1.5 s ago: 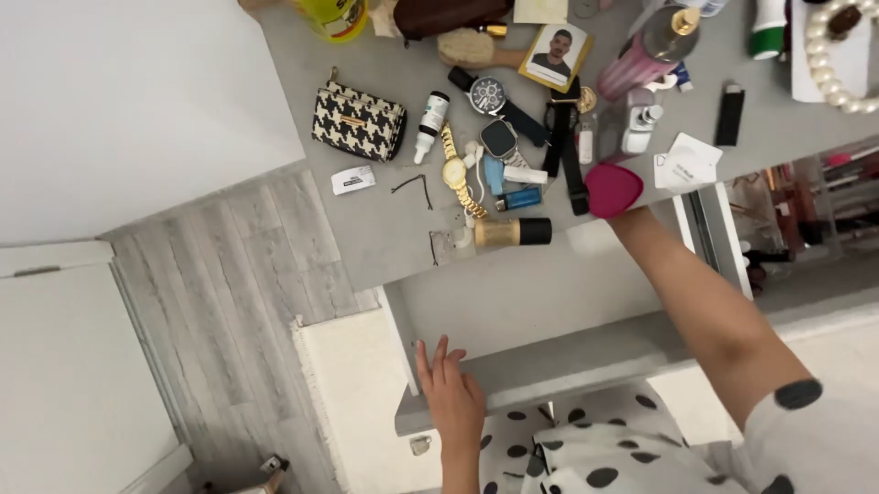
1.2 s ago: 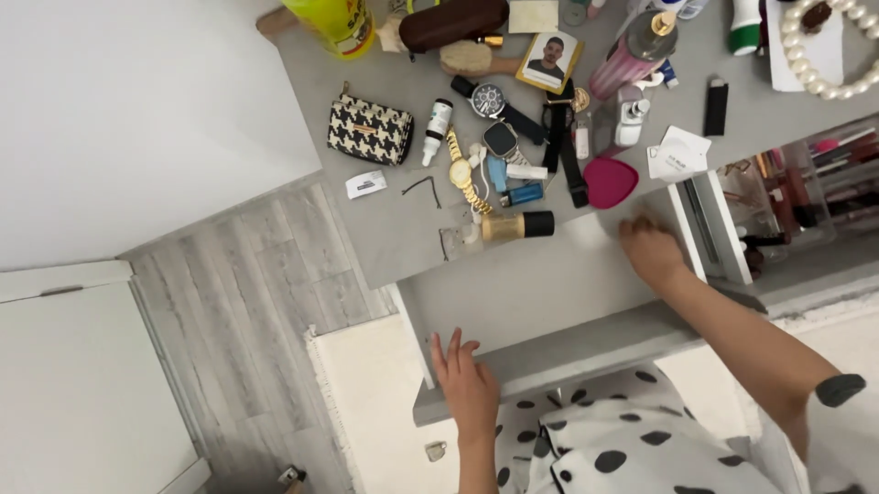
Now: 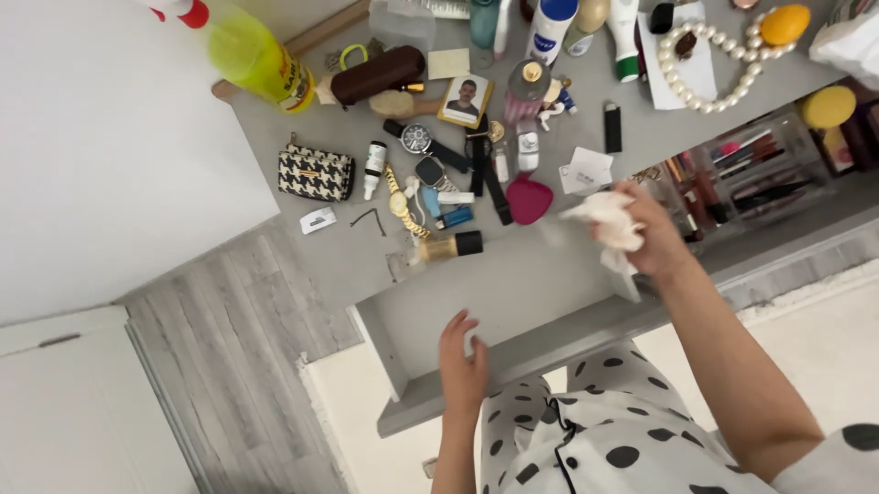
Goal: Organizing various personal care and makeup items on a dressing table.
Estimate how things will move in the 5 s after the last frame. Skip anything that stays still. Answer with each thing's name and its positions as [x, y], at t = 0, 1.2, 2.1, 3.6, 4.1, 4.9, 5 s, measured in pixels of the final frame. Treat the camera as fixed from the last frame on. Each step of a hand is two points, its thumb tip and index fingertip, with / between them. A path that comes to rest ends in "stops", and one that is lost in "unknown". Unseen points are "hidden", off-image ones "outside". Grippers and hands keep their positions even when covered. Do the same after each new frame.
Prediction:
crumpled white wipe: [611, 224] [690, 166] [419, 433] outside [352, 424] hidden hidden
white paper tags: [586, 170] [593, 179] [363, 489] outside [314, 395] hidden hidden
translucent plastic bag: hidden hidden outside outside outside outside [378, 462]
left hand: [477, 338]/[475, 322] [588, 183]/[580, 175] outside/[351, 481] outside outside outside/[322, 395] outside/[365, 354]
right hand: [623, 209]/[611, 193] [697, 121]/[674, 134] [397, 412]/[387, 413] outside [326, 397]/[324, 388] [412, 284]/[401, 270] [441, 233]/[431, 219]

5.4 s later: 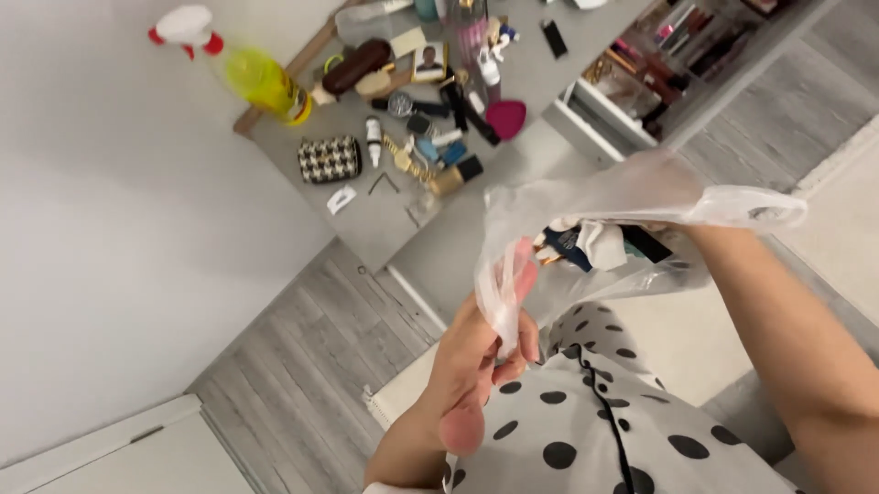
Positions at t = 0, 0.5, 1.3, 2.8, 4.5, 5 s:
translucent plastic bag: [604, 233] outside outside [464, 159] [332, 252] [292, 372]
left hand: [430, 436]/[525, 265] [568, 272]/[618, 196] [404, 241]/[482, 175] [461, 249]/[449, 245] [315, 372]/[325, 362] outside/[221, 489]
right hand: [587, 209]/[586, 195] [672, 156]/[652, 134] [646, 261]/[615, 222] [560, 209]/[560, 216] [368, 131]/[355, 139] [443, 333]/[426, 303]

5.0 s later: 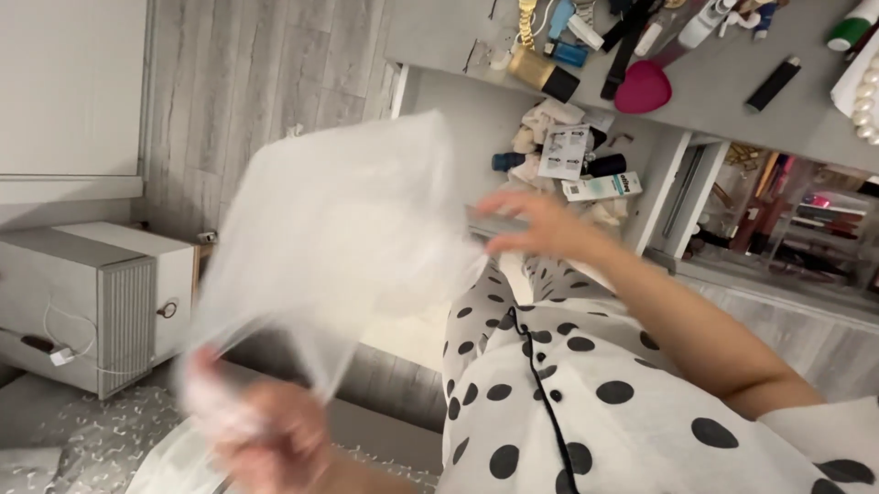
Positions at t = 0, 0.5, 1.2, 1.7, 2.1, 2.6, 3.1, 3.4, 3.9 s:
white paper tags: [564, 151] [562, 144] [438, 253] hidden hidden hidden hidden hidden hidden
translucent plastic bag: [336, 247] [227, 332] [400, 242] [451, 241] [463, 248] [443, 227] [465, 239] [469, 238] [461, 254]
small white and teal carton: [602, 187] [602, 187] [602, 187] [605, 177] [667, 151] [493, 241] hidden hidden hidden
left hand: [277, 430]/[216, 348] [230, 451]/[224, 430] [378, 303]/[351, 262] [362, 273]/[332, 244] [391, 282]/[376, 252] [401, 261]/[391, 242] [390, 276]/[374, 258] [401, 276]/[383, 252] [398, 300]/[383, 281]
right hand: [488, 255]/[477, 213] [569, 150]/[590, 156] [452, 271]/[425, 258] [601, 200]/[602, 165] [677, 173]/[686, 136] [475, 268]/[457, 240] [626, 203]/[623, 184] [623, 207]/[627, 189] [599, 195]/[604, 179]

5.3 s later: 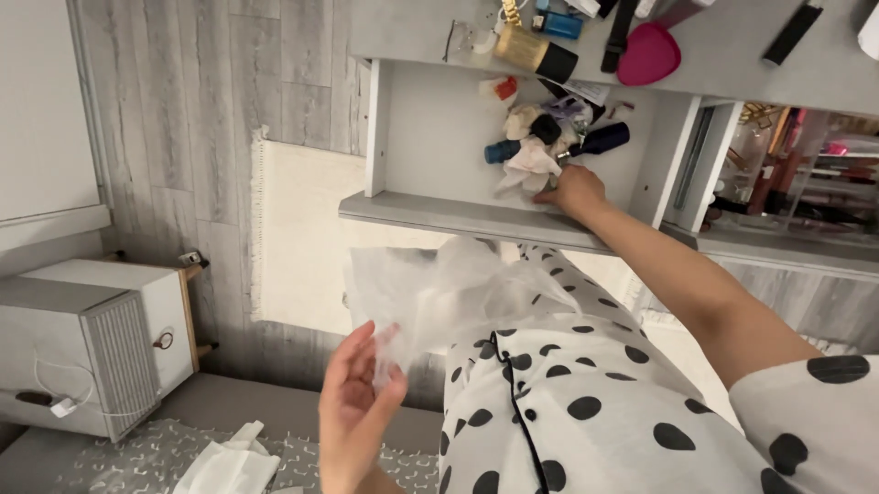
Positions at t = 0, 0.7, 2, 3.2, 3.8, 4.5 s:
translucent plastic bag: [446, 295] [359, 286] [414, 61] [314, 58] [368, 39] [334, 77]
long dark blue package: [503, 151] [503, 151] hidden [678, 149] [728, 117] hidden
crumpled pinkish tissue: [530, 165] [530, 165] hidden [391, 105] [414, 111] [408, 119]
right hand: [533, 203]/[562, 188] [537, 188]/[553, 171] [682, 188]/[662, 178] [682, 149]/[714, 134] [713, 144]/[754, 73] [479, 83]/[475, 57]

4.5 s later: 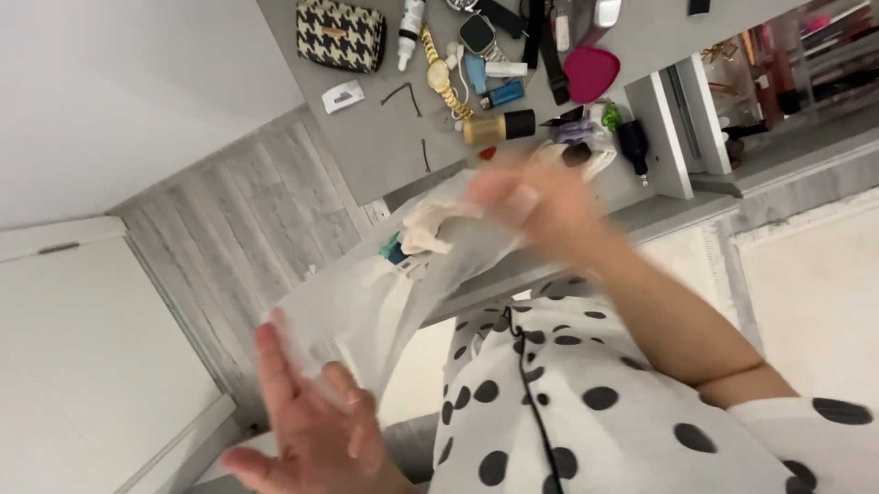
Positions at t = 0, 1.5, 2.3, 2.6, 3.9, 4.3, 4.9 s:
translucent plastic bag: [391, 281] [336, 313] [356, 302] [355, 303] hidden hidden [299, 402]
crumpled pinkish tissue: [429, 226] [403, 224] [411, 214] [411, 213] hidden hidden [378, 292]
crumpled stained tissue: hidden [502, 178] [533, 184] [550, 146] hidden hidden [298, 375]
small clear plastic piece: hidden hidden hidden hidden [459, 180] [443, 202] [396, 142]
left hand: [214, 465]/[264, 330] [278, 466]/[208, 407] outside/[235, 387] outside/[240, 385] unknown
right hand: [491, 206]/[479, 192] [519, 171]/[517, 170] [546, 172]/[520, 162] [546, 168]/[539, 130] [464, 178]/[465, 170] [446, 198]/[448, 191] [390, 137]/[395, 126]

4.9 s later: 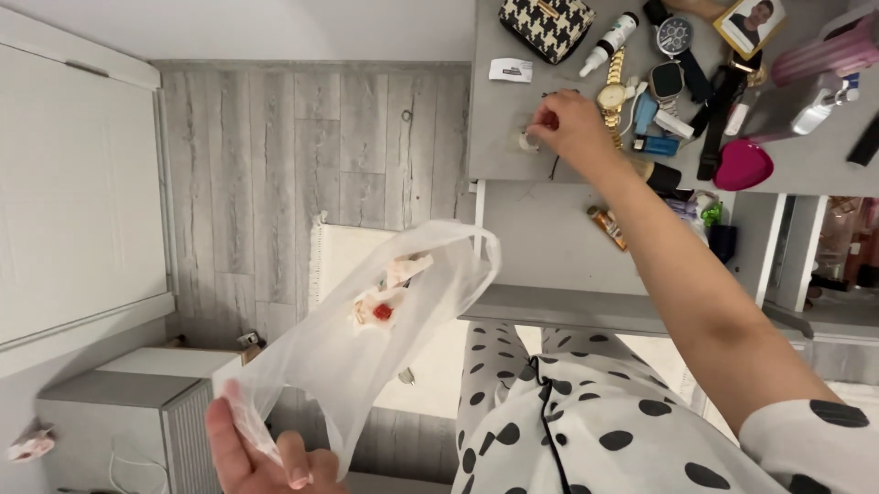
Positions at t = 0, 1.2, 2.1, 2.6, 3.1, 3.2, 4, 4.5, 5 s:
translucent plastic bag: [354, 336] [343, 309] [352, 321] [365, 320] [416, 358] [404, 369] [423, 349] [429, 360] [434, 372]
crumpled pinkish tissue: [408, 268] [387, 254] [388, 266] [396, 266] hidden hidden hidden hidden hidden
crumpled stained tissue: [376, 309] [365, 294] [364, 311] [368, 312] [373, 379] [373, 396] hidden hidden hidden
left hand: [248, 467]/[217, 408] [240, 439]/[219, 390] [317, 433]/[234, 380] outside/[255, 382] outside/[297, 439] outside/[290, 465] outside/[368, 458] outside/[368, 453] outside/[381, 492]
right hand: [531, 131]/[542, 122] [532, 195]/[537, 189] [528, 196]/[524, 195] [530, 177]/[529, 173] [433, 305]/[411, 296] [439, 282]/[425, 272] [426, 304]/[415, 292] [435, 316]/[421, 310] [481, 294]/[483, 284]

